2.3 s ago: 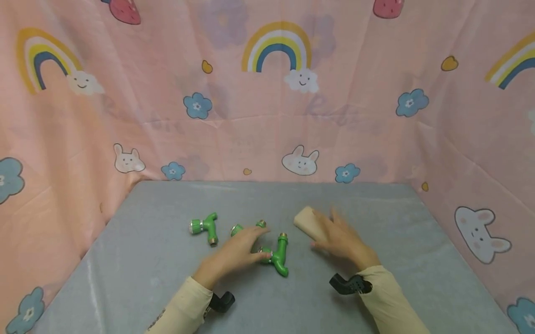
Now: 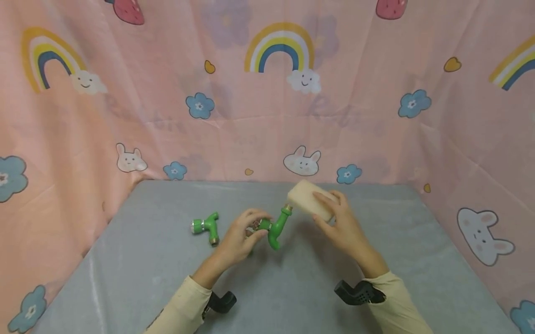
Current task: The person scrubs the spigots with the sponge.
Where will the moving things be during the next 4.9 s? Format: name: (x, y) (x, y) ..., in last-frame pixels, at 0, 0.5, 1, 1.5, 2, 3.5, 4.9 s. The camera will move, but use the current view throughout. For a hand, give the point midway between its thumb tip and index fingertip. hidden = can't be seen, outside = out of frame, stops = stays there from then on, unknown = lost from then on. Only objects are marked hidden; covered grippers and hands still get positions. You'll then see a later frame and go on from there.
beige sponge: (311, 201) (305, 205) (290, 209) (296, 204) stops
green spigot: (273, 229) (267, 225) (260, 221) (255, 212) (260, 216) (266, 221) (266, 221)
left hand: (278, 224) (273, 219) (267, 211) (263, 205) (269, 213) stops
right hand: (319, 203) (313, 210) (301, 214) (308, 206) (304, 210) stops

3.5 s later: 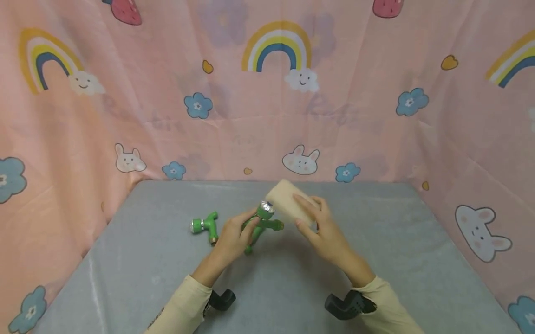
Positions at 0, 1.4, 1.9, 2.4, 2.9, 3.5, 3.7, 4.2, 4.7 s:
green spigot: (265, 220) (265, 220) (267, 220) (265, 216) (262, 213) (253, 209) (251, 201) (254, 201) (251, 197)
left hand: (270, 212) (269, 215) (272, 218) (269, 213) (267, 213) (264, 209) (258, 201) (253, 200) (249, 198)
right hand: (301, 207) (304, 209) (311, 204) (313, 201) (309, 202) (301, 206) (304, 206) (306, 206) (303, 211)

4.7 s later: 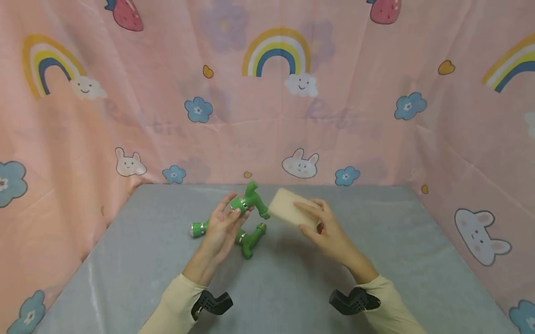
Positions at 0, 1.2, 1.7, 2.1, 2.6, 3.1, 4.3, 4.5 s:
beige sponge: (294, 210) (295, 202) (298, 202) (288, 207) (290, 209) (304, 206) (303, 197) (290, 206)
green spigot: (251, 200) (262, 208) (262, 214) (258, 218) (258, 211) (269, 215) (263, 217) (264, 221)
left hand: (249, 201) (262, 207) (267, 215) (269, 217) (271, 219) (274, 223) (261, 208) (261, 210)
right hand: (303, 214) (310, 209) (306, 209) (302, 209) (302, 212) (312, 209) (315, 204) (305, 210)

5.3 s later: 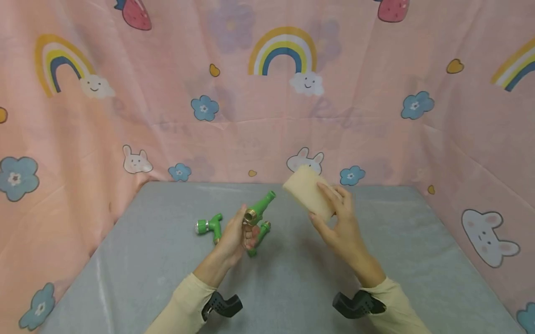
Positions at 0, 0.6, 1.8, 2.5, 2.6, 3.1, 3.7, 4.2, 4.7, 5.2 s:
beige sponge: (309, 192) (298, 199) (301, 199) (305, 208) (312, 201) (309, 201) (297, 209) (295, 214) (310, 205) (310, 204)
green spigot: (257, 210) (252, 205) (262, 206) (256, 218) (256, 217) (265, 219) (268, 225) (269, 232) (284, 254) (280, 260)
left hand: (259, 211) (259, 209) (257, 200) (260, 206) (264, 208) (273, 219) (274, 223) (277, 233) (287, 250) (277, 234)
right hand: (317, 201) (307, 208) (310, 207) (314, 209) (319, 205) (317, 205) (310, 212) (309, 217) (323, 207) (322, 208)

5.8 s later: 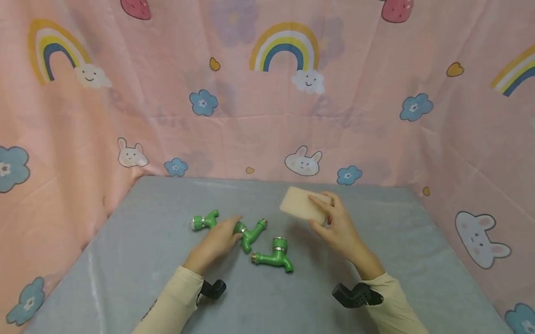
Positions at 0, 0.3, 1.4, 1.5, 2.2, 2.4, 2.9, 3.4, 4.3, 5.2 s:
beige sponge: (305, 205) (301, 206) (300, 203) (309, 200) (302, 198) (298, 204) (293, 202) (293, 203) (312, 193) (313, 194)
green spigot: (250, 236) (256, 232) (274, 221) (275, 219) (270, 217) (270, 217) (275, 217) (275, 217) (288, 224) (281, 220)
left hand: (250, 224) (255, 223) (274, 215) (273, 215) (268, 209) (267, 208) (265, 204) (269, 208) (283, 218) (276, 211)
right hand: (317, 207) (313, 209) (313, 206) (319, 203) (315, 201) (311, 204) (310, 205) (309, 206) (322, 199) (323, 196)

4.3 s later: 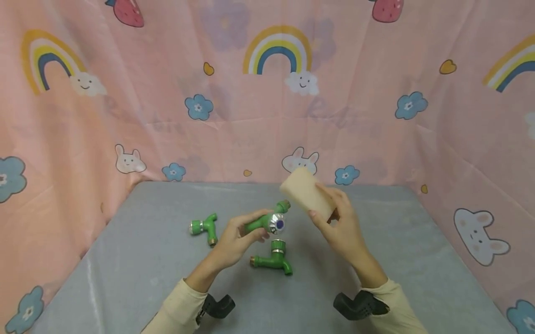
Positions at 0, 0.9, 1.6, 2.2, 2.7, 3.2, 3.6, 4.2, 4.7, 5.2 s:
beige sponge: (308, 194) (309, 194) (305, 193) (297, 203) (308, 195) (303, 197) (310, 195) (302, 200) (298, 203) (294, 210)
green spigot: (271, 222) (266, 219) (265, 220) (261, 218) (269, 216) (270, 220) (266, 224) (267, 222) (260, 217) (256, 219)
left hand: (278, 220) (272, 212) (271, 218) (273, 215) (271, 212) (272, 216) (268, 215) (267, 213) (261, 208) (263, 208)
right hand: (317, 199) (319, 196) (315, 200) (310, 206) (317, 202) (313, 204) (318, 199) (313, 202) (309, 205) (305, 212)

